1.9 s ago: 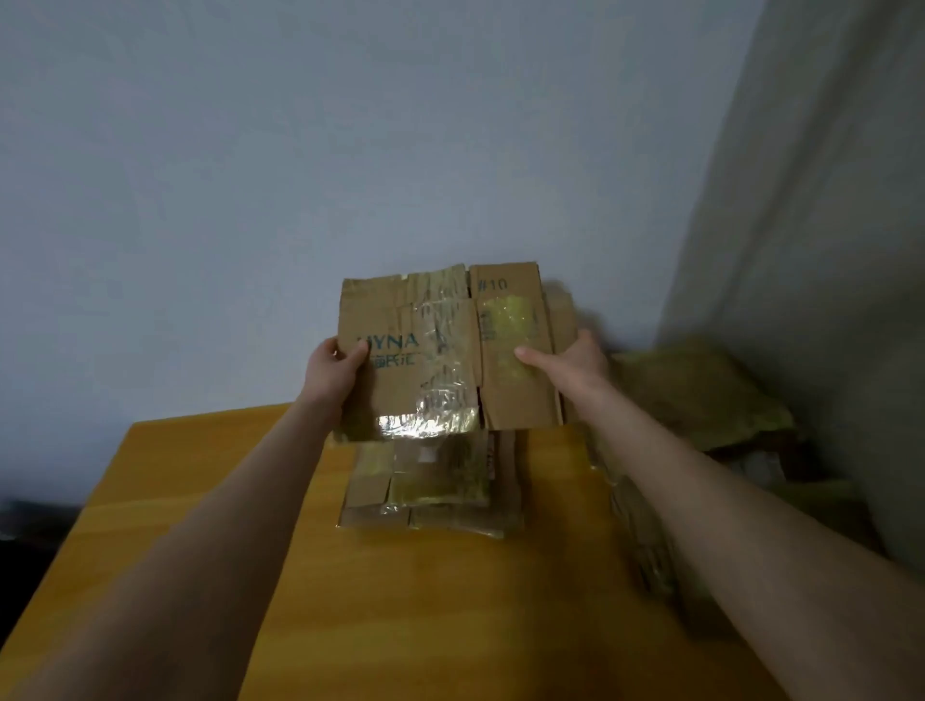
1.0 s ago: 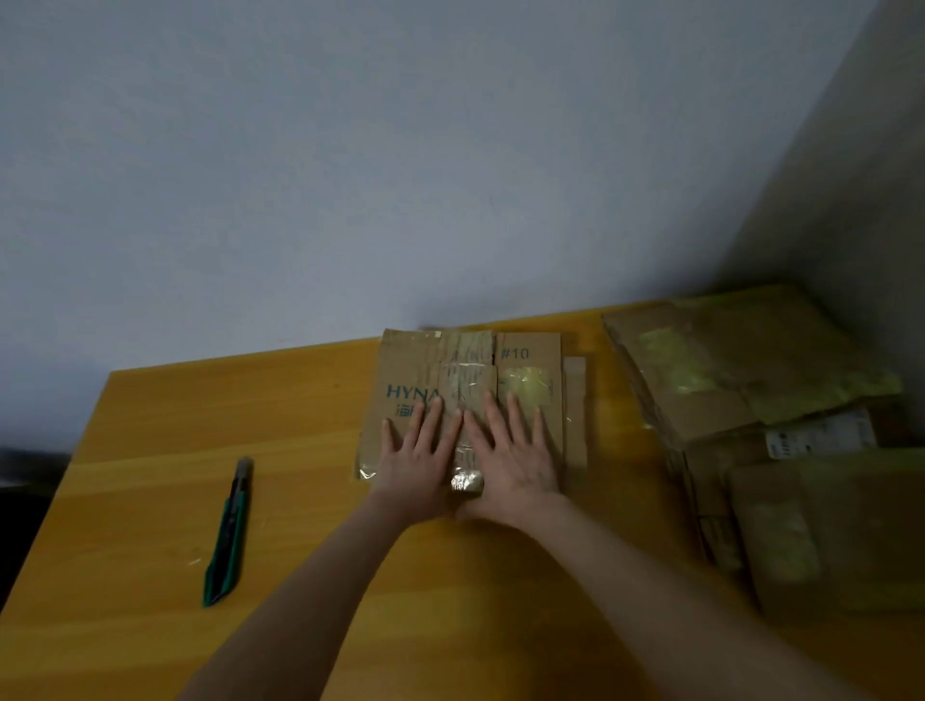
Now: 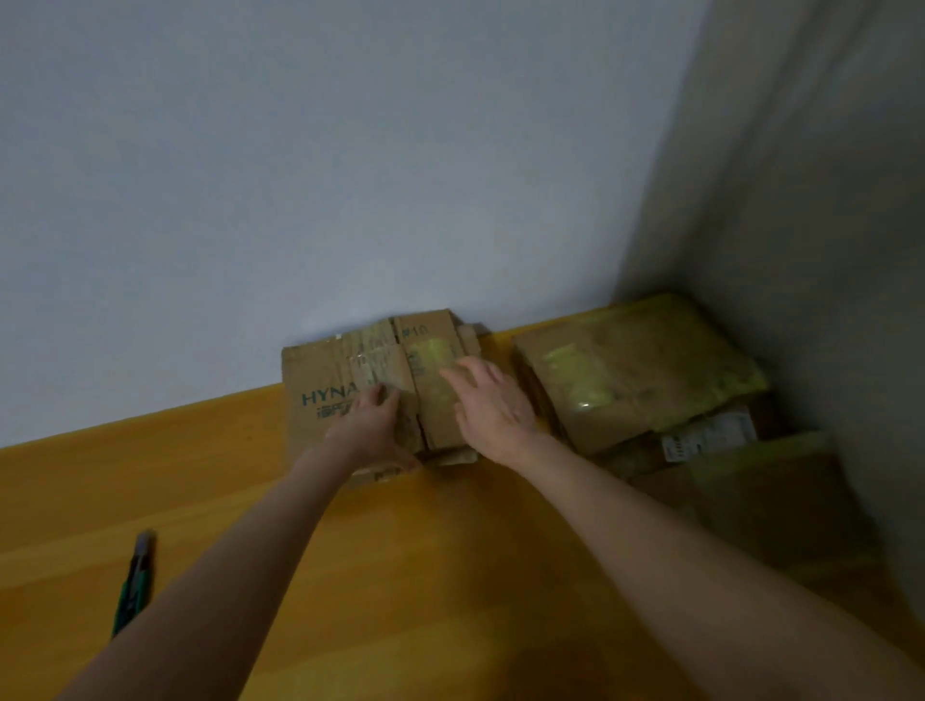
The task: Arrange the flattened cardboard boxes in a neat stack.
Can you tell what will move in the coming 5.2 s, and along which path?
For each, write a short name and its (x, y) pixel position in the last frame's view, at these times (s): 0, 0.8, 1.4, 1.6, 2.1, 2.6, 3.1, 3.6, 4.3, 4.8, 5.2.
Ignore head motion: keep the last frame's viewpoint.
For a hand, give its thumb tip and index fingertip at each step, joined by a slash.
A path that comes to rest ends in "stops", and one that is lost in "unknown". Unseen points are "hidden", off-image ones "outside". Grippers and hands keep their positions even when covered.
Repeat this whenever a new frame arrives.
flattened plain cardboard with yellow tape: (636, 369) (636, 369) (620, 347) (618, 354) (612, 360) (589, 422) (612, 367) (628, 350) (526, 327) (581, 426) (591, 402)
flattened cardboard box with white shipping label: (705, 441) (707, 463) (694, 470) (694, 470) (694, 470) (694, 470) (694, 470) (694, 470) (640, 466) (654, 523) (662, 501)
left hand: (418, 466)/(394, 385) (661, 514)/(647, 492) (567, 313)/(529, 310) (577, 341)/(548, 341) (584, 368)/(557, 366) (552, 436)/(527, 426) (594, 372)/(549, 362) (601, 385)/(569, 382) (490, 381)/(476, 398) (561, 467)/(518, 473) (573, 411)/(534, 412)
right hand: (457, 403)/(441, 360) (706, 506)/(700, 452) (679, 380)/(700, 326) (653, 395)/(668, 365) (677, 365)/(734, 335) (683, 434)/(734, 402) (759, 356)/(757, 349) (776, 345)/(757, 354) (634, 507)/(617, 448) (683, 415)/(707, 406) (680, 398)/(709, 399)

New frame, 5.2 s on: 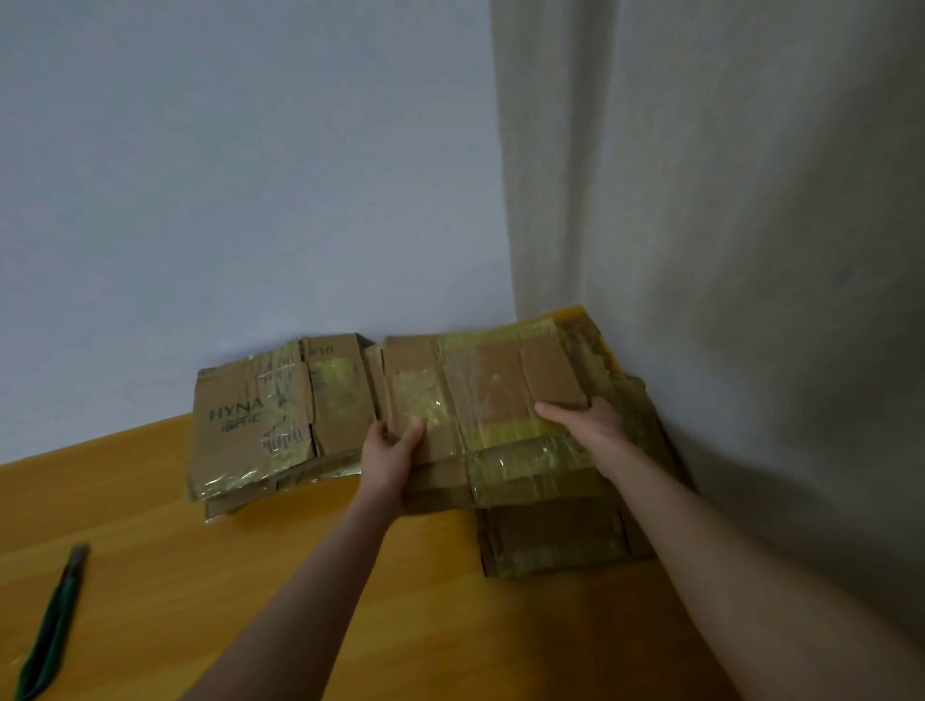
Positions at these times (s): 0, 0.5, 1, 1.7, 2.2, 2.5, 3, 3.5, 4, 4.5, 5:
flattened plain cardboard with yellow tape: (484, 412) (512, 402) (498, 386) (555, 456) (528, 380) (526, 388) (514, 353) (516, 356) (516, 341) (518, 347) (523, 348)
flattened cardboard box with white shipping label: (528, 500) (540, 476) (532, 464) (553, 544) (521, 466) hidden hidden hidden hidden hidden hidden
left hand: (422, 417)/(402, 421) (464, 424)/(413, 437) (449, 397)/(400, 405) (506, 489)/(482, 492) (470, 398)/(447, 403) (528, 484)/(487, 386) (508, 447)/(504, 365) (512, 414)/(497, 343) (507, 443)/(508, 363) (494, 428)/(492, 344) (487, 366)/(433, 369)
right hand: (533, 403)/(578, 404) (550, 388)/(614, 369) (555, 371)/(617, 361) (535, 474)/(570, 415) (499, 441)/(531, 377) (541, 505)/(543, 401) (541, 449)/(522, 359) (525, 381)/(540, 326) (537, 438)/(528, 343) (536, 416)/(527, 338) (519, 429)/(525, 342)

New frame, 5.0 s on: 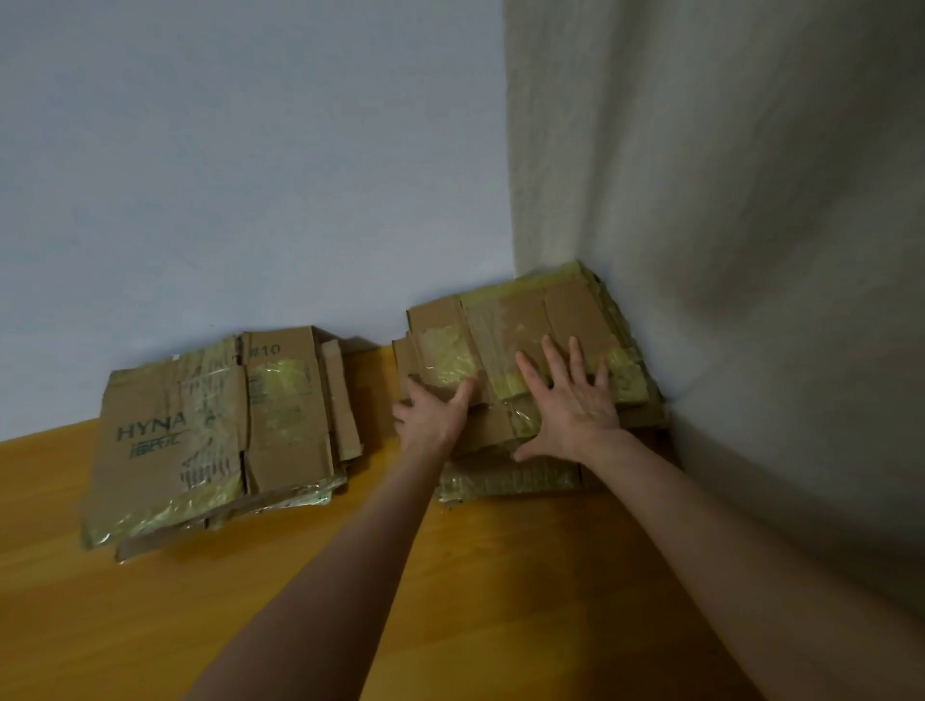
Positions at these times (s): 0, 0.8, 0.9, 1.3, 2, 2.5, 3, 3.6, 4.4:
flattened HYNA cardboard box: (217, 431) (217, 431) (217, 431) (217, 431) (221, 425) (257, 426) (300, 413) (293, 406) (294, 406)
stack of small flattened cardboard boxes: (224, 517) (224, 517) (224, 517) (224, 517) (224, 517) (222, 525) (295, 506) (369, 473) (292, 501)
left hand: (472, 376)/(406, 374) (494, 400)/(478, 355) (484, 396)/(460, 352) (452, 359)/(422, 366) (169, 414)/(81, 411) (183, 435)/(163, 434) (222, 414)/(191, 418) (339, 484)/(314, 368) (377, 482)/(366, 381)
right hand: (509, 456)/(520, 346) (511, 461)/(520, 357) (499, 433)/(521, 351) (493, 421)/(511, 357) (201, 477)/(222, 382) (200, 491)/(230, 399) (253, 484)/(291, 386) (355, 473)/(338, 376) (440, 500)/(429, 380)

